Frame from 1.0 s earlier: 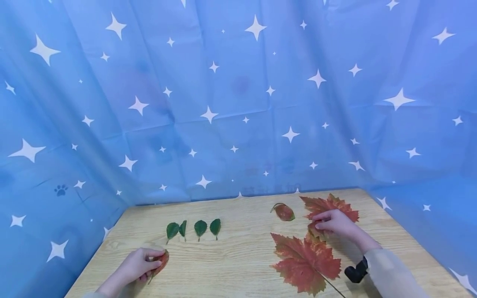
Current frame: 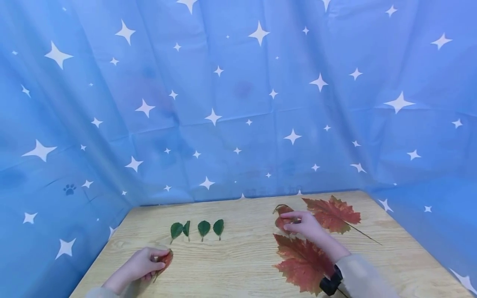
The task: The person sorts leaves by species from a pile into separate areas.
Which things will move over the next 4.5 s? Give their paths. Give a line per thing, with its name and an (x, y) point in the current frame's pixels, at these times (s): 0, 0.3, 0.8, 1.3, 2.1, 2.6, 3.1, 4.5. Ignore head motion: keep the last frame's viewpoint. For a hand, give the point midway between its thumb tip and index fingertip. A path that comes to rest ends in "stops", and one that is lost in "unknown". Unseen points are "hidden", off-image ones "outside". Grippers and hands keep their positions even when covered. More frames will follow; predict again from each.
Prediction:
narrow small red leaf: (283, 223) (261, 226) (231, 238) (203, 250) (192, 257) (190, 257) (183, 259) (181, 259)
left hand: (173, 261) (173, 260) (173, 259) (174, 258) (175, 257) (176, 257) (176, 257) (186, 235)
right hand: (288, 221) (266, 223) (234, 235) (206, 248) (195, 257) (195, 260) (189, 262) (210, 233)

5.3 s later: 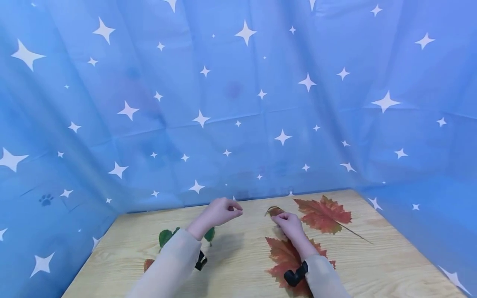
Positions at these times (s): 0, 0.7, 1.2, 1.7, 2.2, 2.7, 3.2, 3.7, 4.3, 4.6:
small red leaf: (277, 213) (279, 213) (277, 214) (276, 215) (277, 217) (277, 214) (277, 216) (275, 215) (267, 212) (258, 209)
left hand: (249, 212) (277, 207) (280, 201) (282, 209) (283, 213) (285, 213) (283, 218) (281, 215) (275, 210) (268, 205)
right hand: (279, 218) (286, 227) (287, 218) (286, 216) (288, 218) (291, 216) (287, 217) (286, 220) stops

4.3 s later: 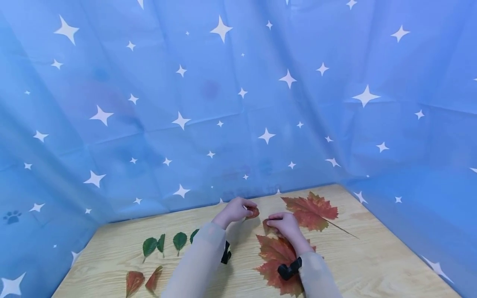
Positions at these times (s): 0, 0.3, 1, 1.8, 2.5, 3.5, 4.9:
small red leaf: (253, 213) (243, 211) (216, 211) (191, 229) (176, 253) (179, 270) (178, 272)
small reddish-brown leaf: (268, 226) (268, 226) (267, 226) (267, 226) (267, 226) (268, 226) (244, 217)
left hand: (261, 210) (254, 206) (226, 208) (200, 224) (185, 247) (187, 269) (188, 272)
right hand: (273, 220) (274, 220) (274, 221) (273, 220) (274, 220) (274, 220) (252, 210)

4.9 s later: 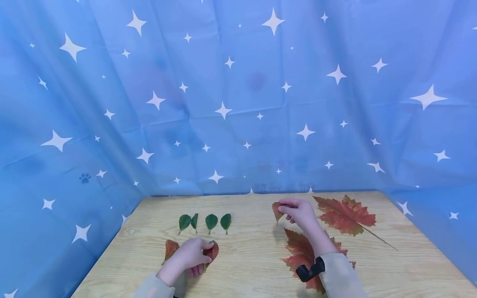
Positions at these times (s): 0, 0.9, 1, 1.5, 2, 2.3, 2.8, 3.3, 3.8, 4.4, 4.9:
small reddish-brown leaf: (278, 210) (260, 218) (258, 220) (238, 242) (233, 251) stops
left hand: (220, 253) (219, 253) (219, 253) (219, 253) (219, 253) (219, 254) (219, 253) (220, 247) (226, 243) (280, 251) (335, 280)
right hand: (285, 205) (265, 213) (263, 215) (243, 235) (237, 246) (236, 251) (235, 251) (237, 242) (248, 226) (334, 218) (382, 227)

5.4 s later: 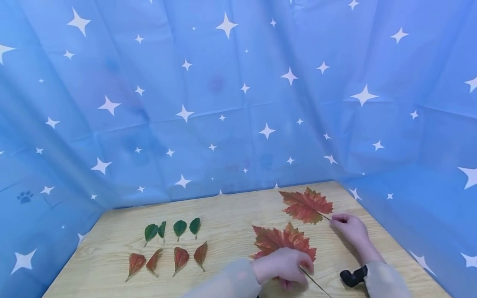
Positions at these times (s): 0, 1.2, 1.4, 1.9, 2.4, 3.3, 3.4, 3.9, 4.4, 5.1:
large red maple leaf: (285, 247) (280, 248) (274, 248) (267, 248) (266, 251) (249, 239) (243, 236) (247, 235) (253, 234) (243, 217)
large red maple leaf: (307, 205) (307, 205) (307, 206) (316, 205) stops
left hand: (317, 280) (306, 287) (294, 290) (275, 290) (246, 273) (240, 267) (242, 264) (252, 251) (258, 250) (253, 227)
right hand: (339, 219) (336, 222) (337, 223) (341, 228) (340, 225) (340, 225) (340, 225) (339, 223) (332, 222) (330, 223)

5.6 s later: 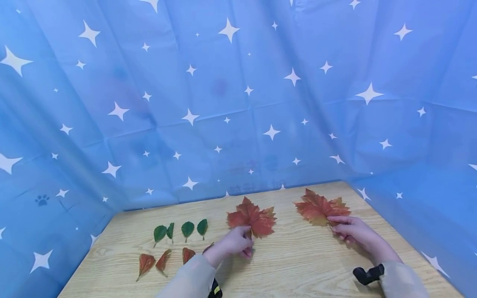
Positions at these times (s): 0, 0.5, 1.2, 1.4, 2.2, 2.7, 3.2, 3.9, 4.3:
left hand: (259, 235) (264, 240) (264, 234) (263, 226) (265, 216) (265, 222) (265, 226) stops

